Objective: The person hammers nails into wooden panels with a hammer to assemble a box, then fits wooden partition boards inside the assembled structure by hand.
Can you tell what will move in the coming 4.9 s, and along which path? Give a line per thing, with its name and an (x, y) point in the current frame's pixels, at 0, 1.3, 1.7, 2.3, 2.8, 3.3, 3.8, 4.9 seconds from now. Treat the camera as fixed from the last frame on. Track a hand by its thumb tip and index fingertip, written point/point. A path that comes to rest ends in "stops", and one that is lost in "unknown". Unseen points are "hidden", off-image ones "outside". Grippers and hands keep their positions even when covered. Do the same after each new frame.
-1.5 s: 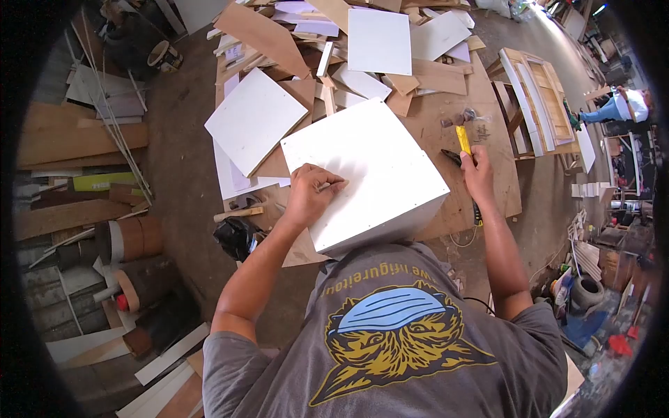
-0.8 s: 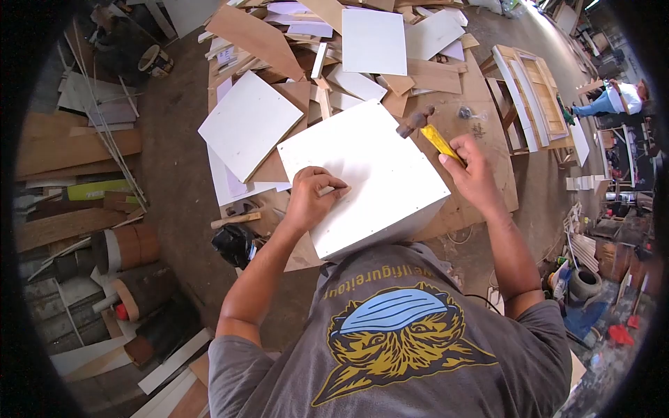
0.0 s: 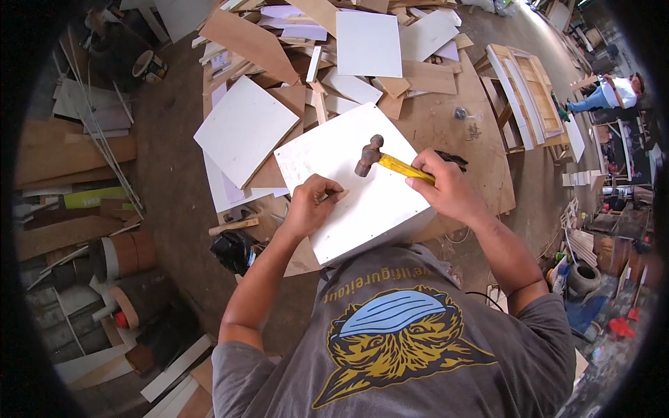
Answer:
yellow-handled hammer: (399, 167) (354, 168) (339, 170) (388, 184) (380, 184) (352, 168) (345, 170) (380, 181)
right hand: (410, 178)/(418, 169) (356, 193)/(364, 195) (347, 189)/(355, 188) (401, 196)/(401, 185) (394, 194)/(395, 183) (358, 190)/(368, 191) (352, 188)/(366, 187) (397, 193)/(393, 179)

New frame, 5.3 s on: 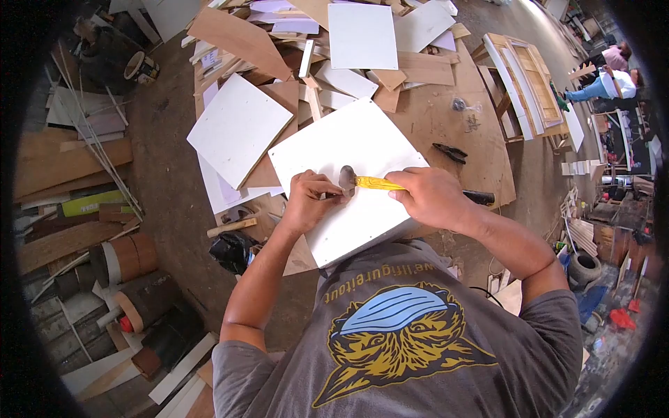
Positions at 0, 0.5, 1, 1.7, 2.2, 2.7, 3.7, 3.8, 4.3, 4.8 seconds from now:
yellow-handled hammer: (376, 183) (374, 183) (374, 184) (381, 176) (372, 178) (366, 185) (362, 185) (363, 181) (362, 184) (365, 192)
left hand: (344, 201)/(343, 193) (345, 201)/(343, 193) (345, 201)/(342, 193) (342, 227)/(330, 200) (350, 252)/(337, 207) stops

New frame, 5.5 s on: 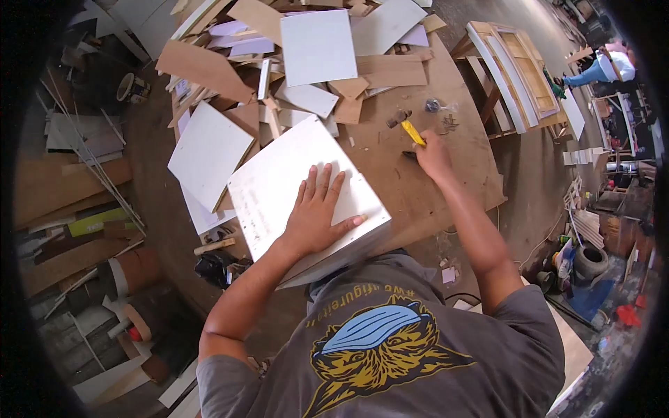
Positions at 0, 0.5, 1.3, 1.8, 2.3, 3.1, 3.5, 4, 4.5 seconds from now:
yellow-handled hammer: (413, 133) (426, 128) (433, 157) stops
white plywood box: (308, 199) (326, 185) (315, 226) (338, 269) (341, 255) (346, 234) (364, 225) (364, 240) (377, 245)
left hand: (362, 221)/(338, 172) (355, 158)/(336, 135) (252, 246)/(264, 238) (275, 291)/(278, 262) (228, 246)/(242, 223) (366, 317)/(341, 300) (400, 294)/(388, 283) (385, 293)/(370, 282) (372, 300)/(359, 297)
right hand: (416, 144)/(421, 137) (416, 145)/(418, 134) (356, 203)/(350, 188) (400, 253)/(392, 241) (413, 231)/(417, 221) (414, 163)/(406, 151) (418, 166)/(408, 155) (412, 217)/(441, 192) (439, 214)/(445, 187)

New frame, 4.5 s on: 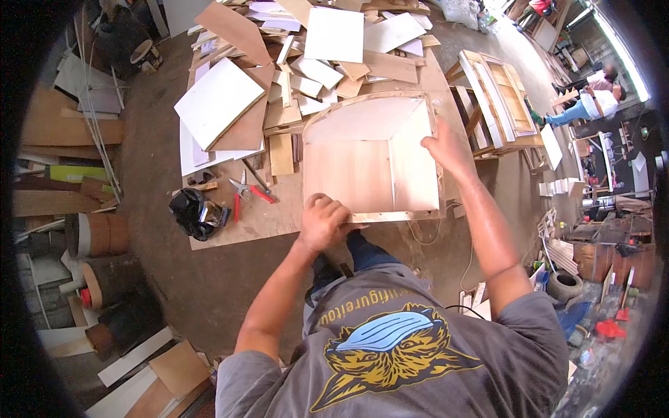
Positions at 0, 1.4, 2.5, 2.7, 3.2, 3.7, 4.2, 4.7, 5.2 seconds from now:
white plywood box: (370, 159) (352, 152) (350, 150) (348, 149) (357, 149) (359, 143) stops
thick white partition board: (219, 103) (219, 103) (219, 103) (219, 103) (219, 103) (219, 103) (219, 103) (218, 103) (198, 116)
left hand: (358, 226)/(345, 218) (312, 179)/(296, 165) (319, 199)/(309, 184) (320, 203)/(313, 193) (331, 191)/(317, 191) (249, 187)/(263, 185) (201, 151)/(208, 156) (194, 133)/(195, 141) (180, 158)/(184, 169)
right hand: (425, 139)/(430, 123) (387, 95)/(403, 69) (407, 163)/(411, 150) (402, 168)/(408, 160) (401, 180)/(411, 155) (271, 199)/(260, 182) (227, 131)/(244, 114) (252, 90)/(268, 85) (210, 102)/(223, 94)

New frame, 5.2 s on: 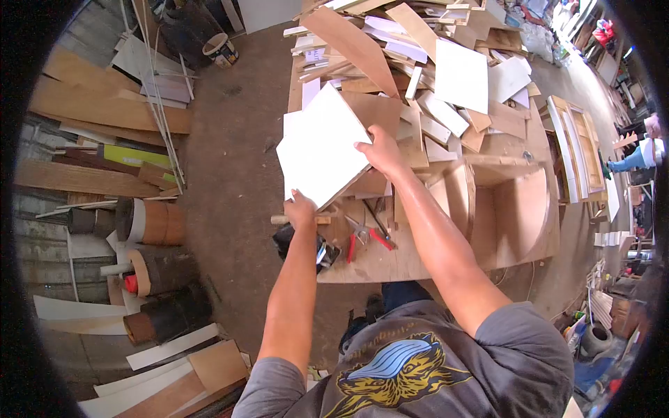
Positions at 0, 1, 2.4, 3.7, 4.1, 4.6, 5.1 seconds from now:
thick white partition board: (323, 146) (511, 338) (495, 217) (493, 219) (493, 217) (518, 239) (515, 239)
left hand: (294, 188)/(294, 199) (474, 349)/(482, 341) (478, 271)/(471, 251) (470, 273)/(463, 251) (470, 272)/(465, 250) (466, 272)/(460, 250) (464, 271)/(457, 249)
right hand: (357, 142)/(366, 132) (540, 384)/(554, 366) (506, 281)/(520, 254) (513, 274)/(525, 238) (512, 271)/(524, 236) stops

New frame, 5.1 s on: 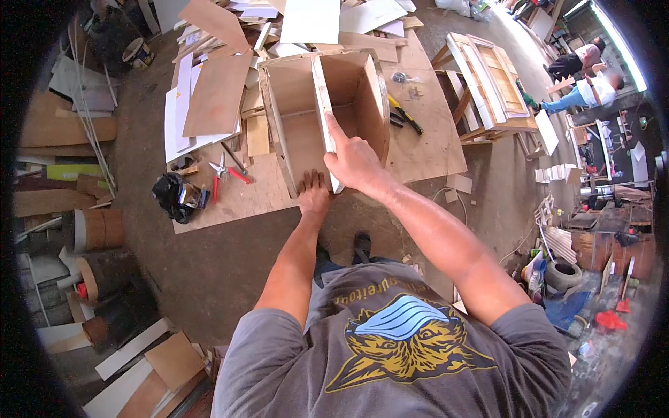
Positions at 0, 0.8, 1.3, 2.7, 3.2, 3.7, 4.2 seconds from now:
thick white partition board: (326, 120) (327, 122) (330, 124) (326, 130) (330, 135) (333, 129) (331, 128)
left hand: (335, 195)/(319, 173) (333, 194)/(319, 172) (326, 136)/(324, 119) (342, 97)/(322, 65) (331, 100)/(322, 64) stops
right hand: (332, 155)/(333, 113) (336, 148)/(333, 116) (339, 145)/(345, 119) (330, 155)/(339, 136) (372, 164)/(368, 159) (338, 200)/(333, 194) (337, 199)/(334, 196)

